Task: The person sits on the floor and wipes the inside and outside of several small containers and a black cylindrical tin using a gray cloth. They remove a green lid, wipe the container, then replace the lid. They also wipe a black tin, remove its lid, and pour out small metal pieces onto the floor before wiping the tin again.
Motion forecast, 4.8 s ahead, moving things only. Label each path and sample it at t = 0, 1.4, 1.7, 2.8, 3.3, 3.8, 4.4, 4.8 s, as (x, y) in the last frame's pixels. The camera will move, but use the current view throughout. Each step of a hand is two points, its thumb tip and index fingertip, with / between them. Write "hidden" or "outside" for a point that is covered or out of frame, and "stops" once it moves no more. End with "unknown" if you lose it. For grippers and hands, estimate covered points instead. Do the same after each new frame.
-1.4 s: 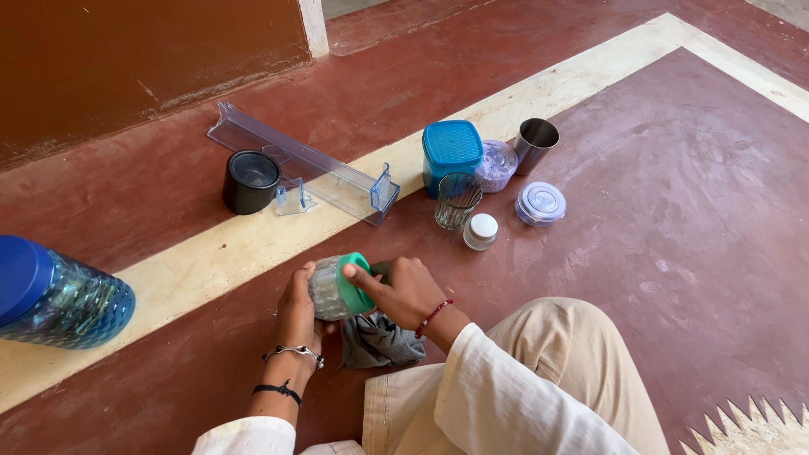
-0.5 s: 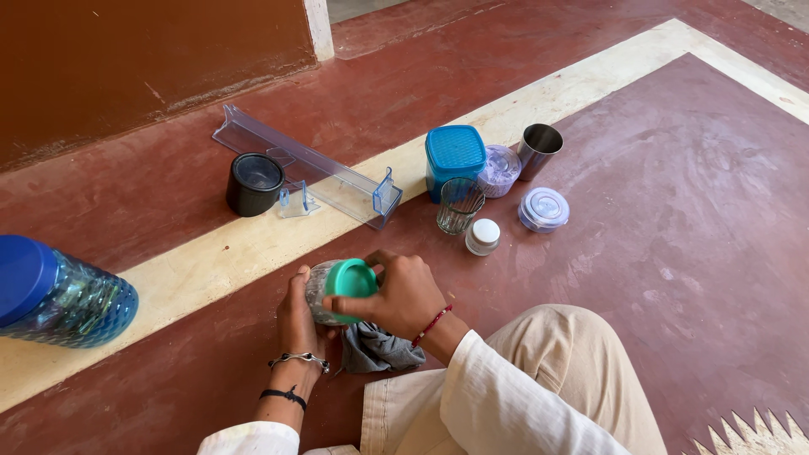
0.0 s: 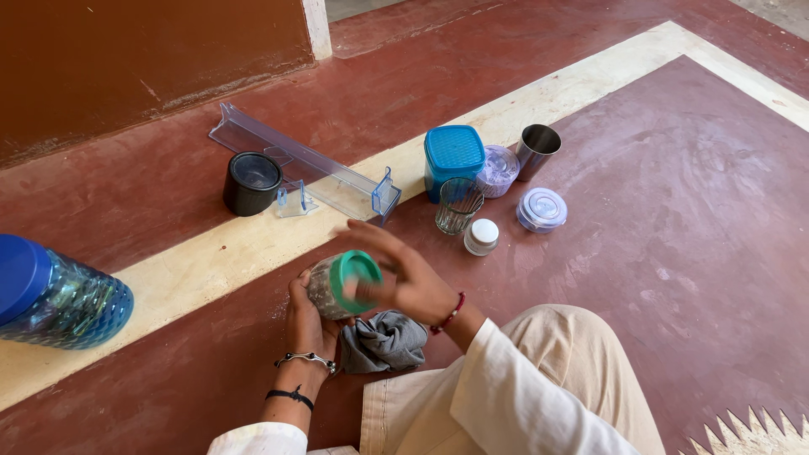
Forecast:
small clear jar with green lid: (343, 286) (337, 279) (343, 279) (440, 239) (528, 202) (516, 198) (511, 203) (513, 210)
left hand: (301, 272)/(331, 264) (293, 270)/(312, 260) (299, 267)/(319, 254) (402, 260)/(413, 260) (487, 196)/(497, 200) (487, 179)/(489, 190) (486, 179)/(488, 194) (452, 187)/(460, 199)
right hand: (352, 283)/(344, 236) (339, 273)/(363, 243) (341, 275)/(363, 245) (439, 255)/(454, 206) (517, 199)/(548, 176) (508, 199)/(536, 173) (533, 209)/(535, 186) (579, 232)/(576, 216)

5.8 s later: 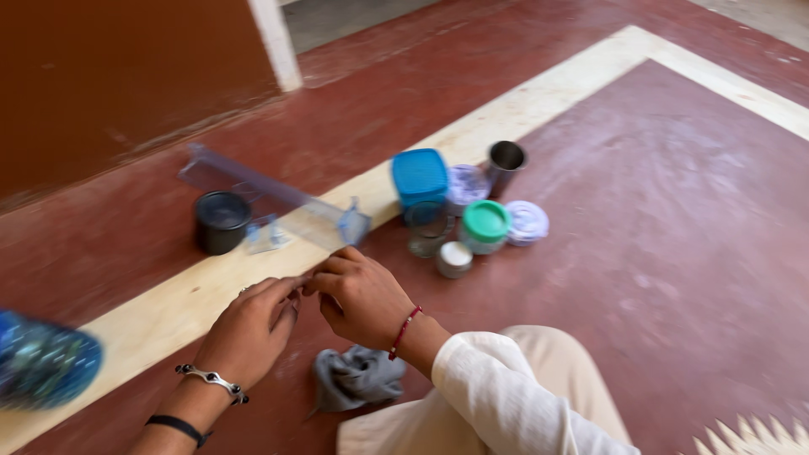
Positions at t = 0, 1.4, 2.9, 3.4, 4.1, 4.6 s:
black cylindrical tin: (222, 222) (207, 231) (250, 314) (246, 313) (246, 313) (254, 314)
gray cloth: (358, 378) (358, 378) (358, 378) (358, 378) (323, 351) (314, 300)
left hand: (292, 307)/(304, 284) (191, 246)/(199, 242) (201, 300)/(237, 307) (322, 366)/(328, 334) (311, 343)/(309, 332) (268, 351)/(210, 275)
right hand: (328, 297)/(309, 292) (223, 261)/(214, 209) (252, 359)/(213, 314) (349, 324)/(319, 311) (333, 366)/(307, 321) (325, 307)/(314, 270)

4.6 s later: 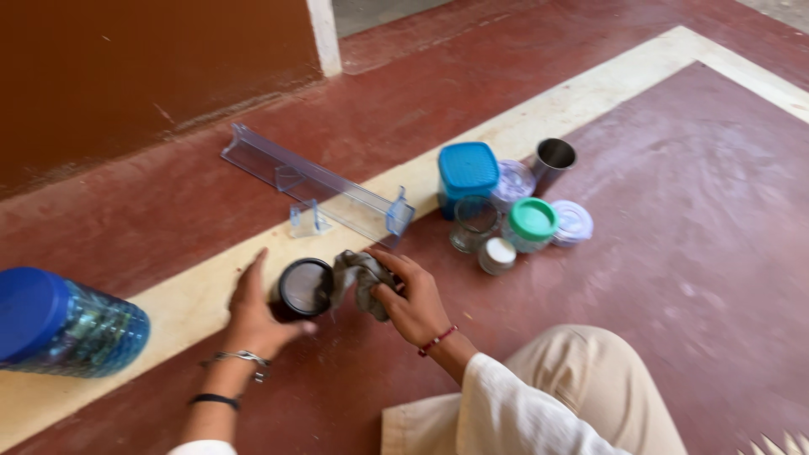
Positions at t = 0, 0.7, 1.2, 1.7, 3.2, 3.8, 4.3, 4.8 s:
black cylindrical tin: (303, 289) (329, 290) (333, 297) (336, 296) (352, 308) (337, 289) (327, 280) (363, 298)
gray cloth: (363, 281) (349, 277) (364, 289) (356, 288) (356, 296) (359, 320) (353, 285) (382, 255)
left hand: (313, 327)/(263, 247) (363, 326)/(322, 260) (351, 326)/(317, 261) (354, 334)/(328, 262) (363, 336)/(348, 267) (363, 323)/(319, 260) (350, 297)/(315, 247) (387, 308)/(357, 251)
right hand: (379, 289)/(369, 251) (358, 330)/(321, 308) (386, 318)/(355, 283) (374, 330)/(342, 307) (380, 303)/(350, 283) (359, 323)/(347, 302) (364, 290)/(357, 258) (385, 248)/(361, 244)

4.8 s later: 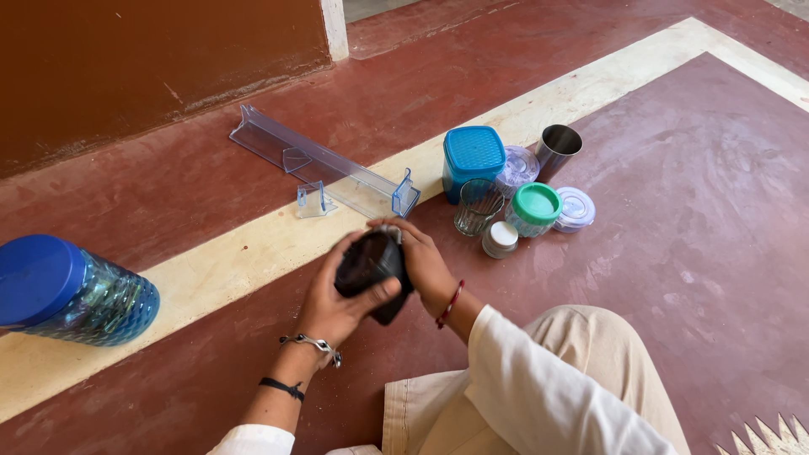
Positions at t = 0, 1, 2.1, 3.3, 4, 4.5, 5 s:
black cylindrical tin: (373, 274) (339, 242) (358, 267) (378, 303) (335, 271) (378, 283) (348, 272)
gray cloth: (391, 236) (358, 253) (384, 233) (373, 262) (349, 268) (397, 256) (351, 255)
left hand: (397, 283)/(367, 230) (319, 234)/(339, 233) (361, 266)/(347, 228) (400, 352)/(368, 259) (370, 297)/(333, 239) (386, 346)/(358, 226) (385, 301)/(349, 248)
right hand: (394, 228)/(370, 224) (346, 296)/(328, 281) (381, 215)/(366, 219) (375, 262)/(357, 239) (350, 297)/(357, 249) (391, 241)/(376, 250) (364, 277)/(358, 238)

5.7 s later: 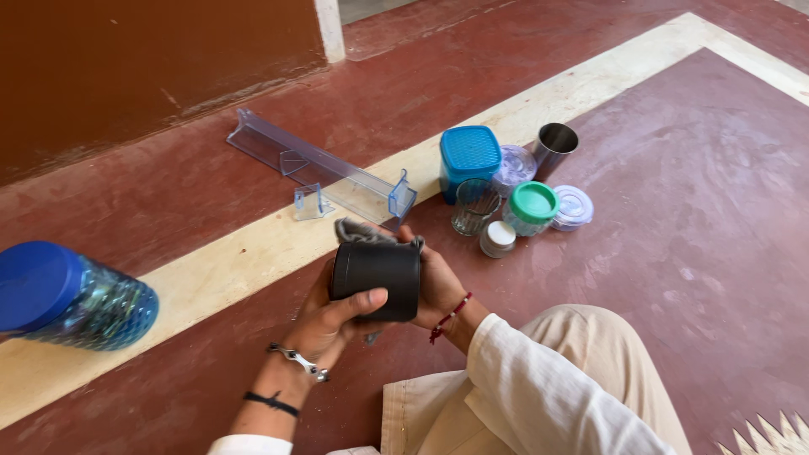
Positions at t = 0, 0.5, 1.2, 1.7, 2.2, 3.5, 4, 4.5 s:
black cylindrical tin: (375, 281) (321, 274) (328, 270) (331, 286) (331, 281) (332, 294) (322, 282) (322, 279)
gray cloth: (369, 234) (351, 254) (380, 255) (354, 275) (357, 273) (362, 295) (350, 271) (400, 249)
left hand: (378, 295)/(371, 256) (289, 256)/(325, 259) (287, 253)/(342, 260) (300, 261)/(339, 260) (300, 251)/(339, 262) (309, 259)/(341, 286) (294, 255)/(331, 278) (283, 256)/(328, 274)
right hand: (405, 230)/(367, 235) (362, 290)/(346, 248) (373, 253)/(375, 224) (327, 335)/(343, 280) (350, 328)/(353, 296) (349, 347)/(348, 310) (369, 298)/(334, 262) (397, 259)/(392, 227)

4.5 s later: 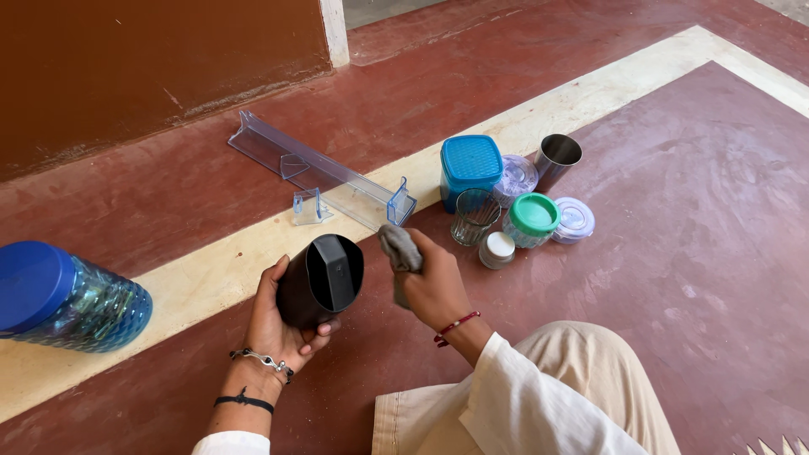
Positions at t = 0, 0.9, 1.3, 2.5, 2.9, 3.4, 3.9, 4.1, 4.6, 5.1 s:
black cylindrical tin: (320, 281) (315, 282) (313, 278) (310, 287) (315, 287) (297, 278) (311, 282) (306, 280) (310, 282) (315, 287)
gray cloth: (399, 253) (362, 269) (361, 279) (395, 264) (370, 277) (336, 271) (366, 277) (351, 261) (358, 293) (362, 308)
left hand: (281, 257)/(326, 276) (279, 257)/(329, 276) (275, 255)/(325, 266) (264, 260)/(327, 275) (282, 260)/(334, 283) (259, 259)/(311, 273) (276, 258)/(326, 280) (271, 258)/(322, 277) (271, 260)/(322, 277) (282, 263)/(317, 282)
right hand: (396, 262)/(392, 230) (370, 302)/(343, 253) (334, 326)/(345, 258) (424, 219)/(380, 219) (366, 258)/(374, 238) (334, 299)/(336, 269) (358, 270)/(377, 252) (339, 282)/(344, 241) (329, 322)/(339, 261) (374, 334)/(346, 271)

